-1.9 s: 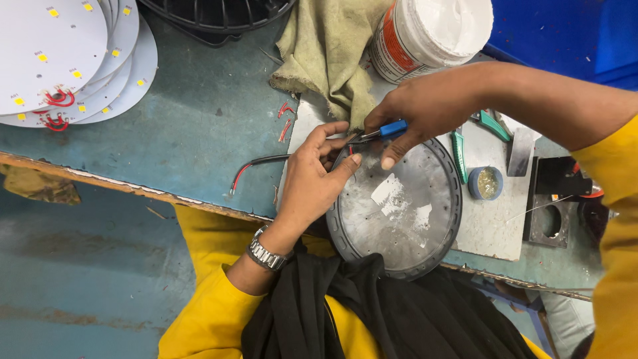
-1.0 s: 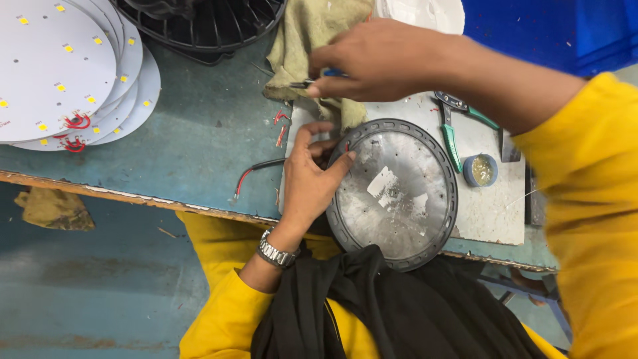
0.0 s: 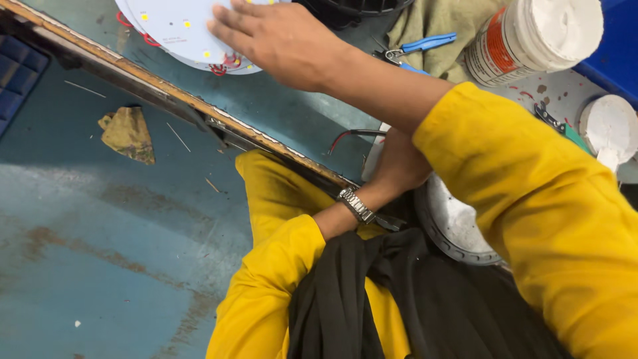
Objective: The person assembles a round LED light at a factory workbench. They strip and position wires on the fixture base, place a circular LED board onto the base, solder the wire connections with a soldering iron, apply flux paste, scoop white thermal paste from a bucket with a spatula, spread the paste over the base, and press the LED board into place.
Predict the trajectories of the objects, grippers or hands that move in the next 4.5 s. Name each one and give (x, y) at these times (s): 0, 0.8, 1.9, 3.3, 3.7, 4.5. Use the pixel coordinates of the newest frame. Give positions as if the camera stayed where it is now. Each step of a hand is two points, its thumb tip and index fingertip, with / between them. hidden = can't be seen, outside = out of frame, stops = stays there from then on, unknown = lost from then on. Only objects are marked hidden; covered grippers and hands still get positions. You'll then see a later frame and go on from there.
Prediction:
round white LED board: (286, 53) (448, 117) (487, 199) (480, 178) (493, 187) (476, 189)
left hand: (445, 147)/(439, 130) (435, 186)/(440, 175) (444, 206)/(434, 205) (406, 158)/(405, 150) (407, 144)/(415, 148) (414, 162)/(417, 156)

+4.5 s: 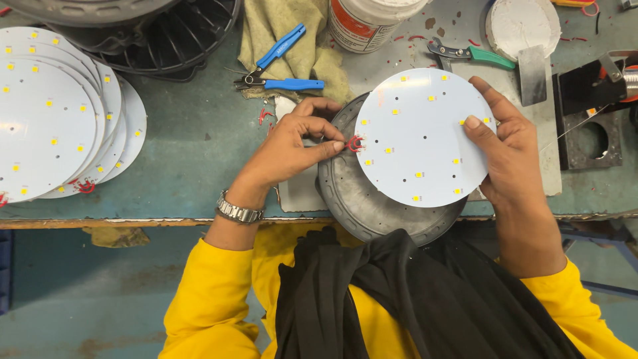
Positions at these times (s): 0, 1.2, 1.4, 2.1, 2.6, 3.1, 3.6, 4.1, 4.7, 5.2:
round white LED board: (426, 138) (413, 137) (412, 144) (402, 168) (399, 168) (396, 170) (399, 170) (398, 165) stops
left hand: (341, 151)/(344, 143) (323, 152)/(327, 115) (309, 151)/(308, 115) (343, 174)/(339, 153) (319, 165)/(319, 139) (319, 159)/(317, 135) (330, 150)/(330, 138) (317, 159)/(317, 155) (324, 156)/(319, 146) (318, 162)/(325, 149)
right hand: (466, 121)/(472, 82) (447, 129)/(462, 84) (444, 137)/(459, 88) (448, 165)/(457, 133) (431, 167)/(442, 135) (433, 165)/(440, 137) (403, 185)/(402, 161) (399, 175)/(395, 152) (397, 172)/(392, 147) (394, 168)/(391, 143)

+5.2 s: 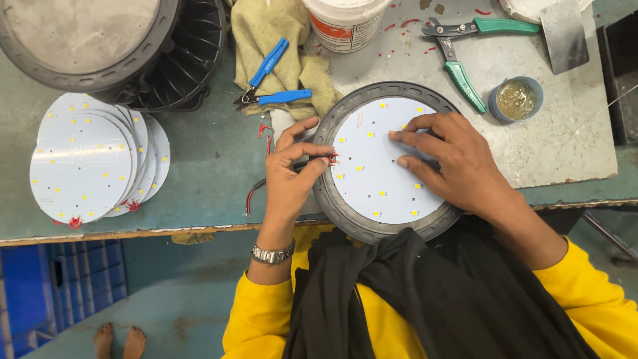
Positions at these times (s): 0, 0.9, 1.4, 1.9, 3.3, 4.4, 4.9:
round white LED board: (392, 161) (399, 155) (402, 150) stops
small blue flux cup: (515, 100) (515, 100) (515, 100) (508, 105) (404, 147) (374, 153) (374, 155)
left hand: (325, 162)/(330, 149) (331, 163)/(329, 164) (323, 170)/(319, 164) (320, 182)/(319, 171) (352, 169)/(346, 166) (357, 162)/(344, 155) (360, 162)/(346, 153)
right hand: (402, 161)/(394, 136) (405, 146)/(394, 126) (475, 122)/(485, 98) (481, 132)/(555, 58) (403, 188)/(428, 86) (384, 172)/(388, 120) (385, 175)/(386, 129)

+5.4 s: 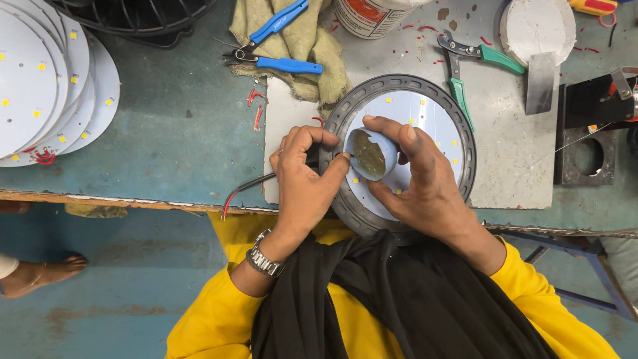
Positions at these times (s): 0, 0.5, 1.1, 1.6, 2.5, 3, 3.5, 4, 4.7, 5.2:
small blue flux cup: (371, 154) (376, 147) (394, 146) (413, 154) (370, 154) (366, 151) (409, 147) (517, 131) (515, 138) (515, 138)
left hand: (346, 159)/(333, 145) (345, 158)/(332, 144) (335, 154)/(327, 147) (336, 159)/(332, 150) (342, 159)/(336, 156) (342, 160)/(336, 156) (340, 158)/(335, 151) (331, 158)/(326, 154) (324, 165)/(317, 161) (322, 166)/(315, 168)
right hand: (369, 173)/(412, 126) (373, 170)/(415, 119) (385, 170)/(444, 120) (396, 176)/(474, 126) (370, 174)/(399, 141) (365, 171)/(390, 133) (396, 171)/(456, 112) (487, 155)/(581, 138) (368, 190)/(373, 141) (377, 194)/(379, 147)

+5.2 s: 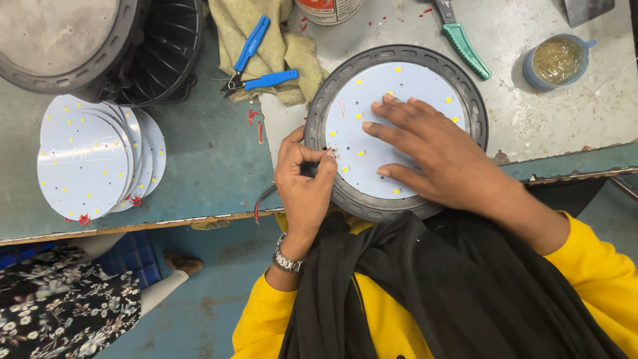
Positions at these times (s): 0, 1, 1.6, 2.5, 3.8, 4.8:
blue soldering iron: hidden outside outside outside (546, 73) (490, 89)
left hand: (330, 156)/(324, 160) (310, 157)/(307, 161) (289, 161)/(285, 173) (283, 165)/(278, 175) (341, 141)/(336, 144) (343, 141)/(336, 142)
right hand: (386, 171)/(371, 125) outside outside outside (583, 48)/(556, 73) (480, 76)/(475, 87)

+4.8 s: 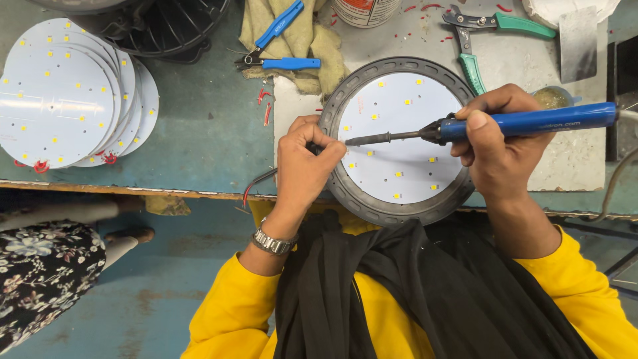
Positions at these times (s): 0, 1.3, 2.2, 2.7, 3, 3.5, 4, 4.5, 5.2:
blue soldering iron: (483, 126) (476, 138) (481, 131) (470, 137) (484, 131) (489, 114) (496, 112) (513, 122) (479, 151)
left hand: (340, 146)/(332, 147) (334, 150)/(326, 153) (330, 152)/(321, 155) (330, 152)/(321, 157) (329, 152)/(320, 156) (331, 151)/(321, 155) (335, 150)/(325, 154) (323, 152)/(325, 147) (342, 167)/(337, 155)
right hand: (479, 112)/(470, 122) (457, 126)/(456, 133) (461, 121)/(456, 130) (449, 124)/(448, 132) (465, 119)/(462, 127) (479, 98)/(470, 113) (486, 95)/(477, 111) (536, 106)/(516, 117) (507, 161)/(484, 142)

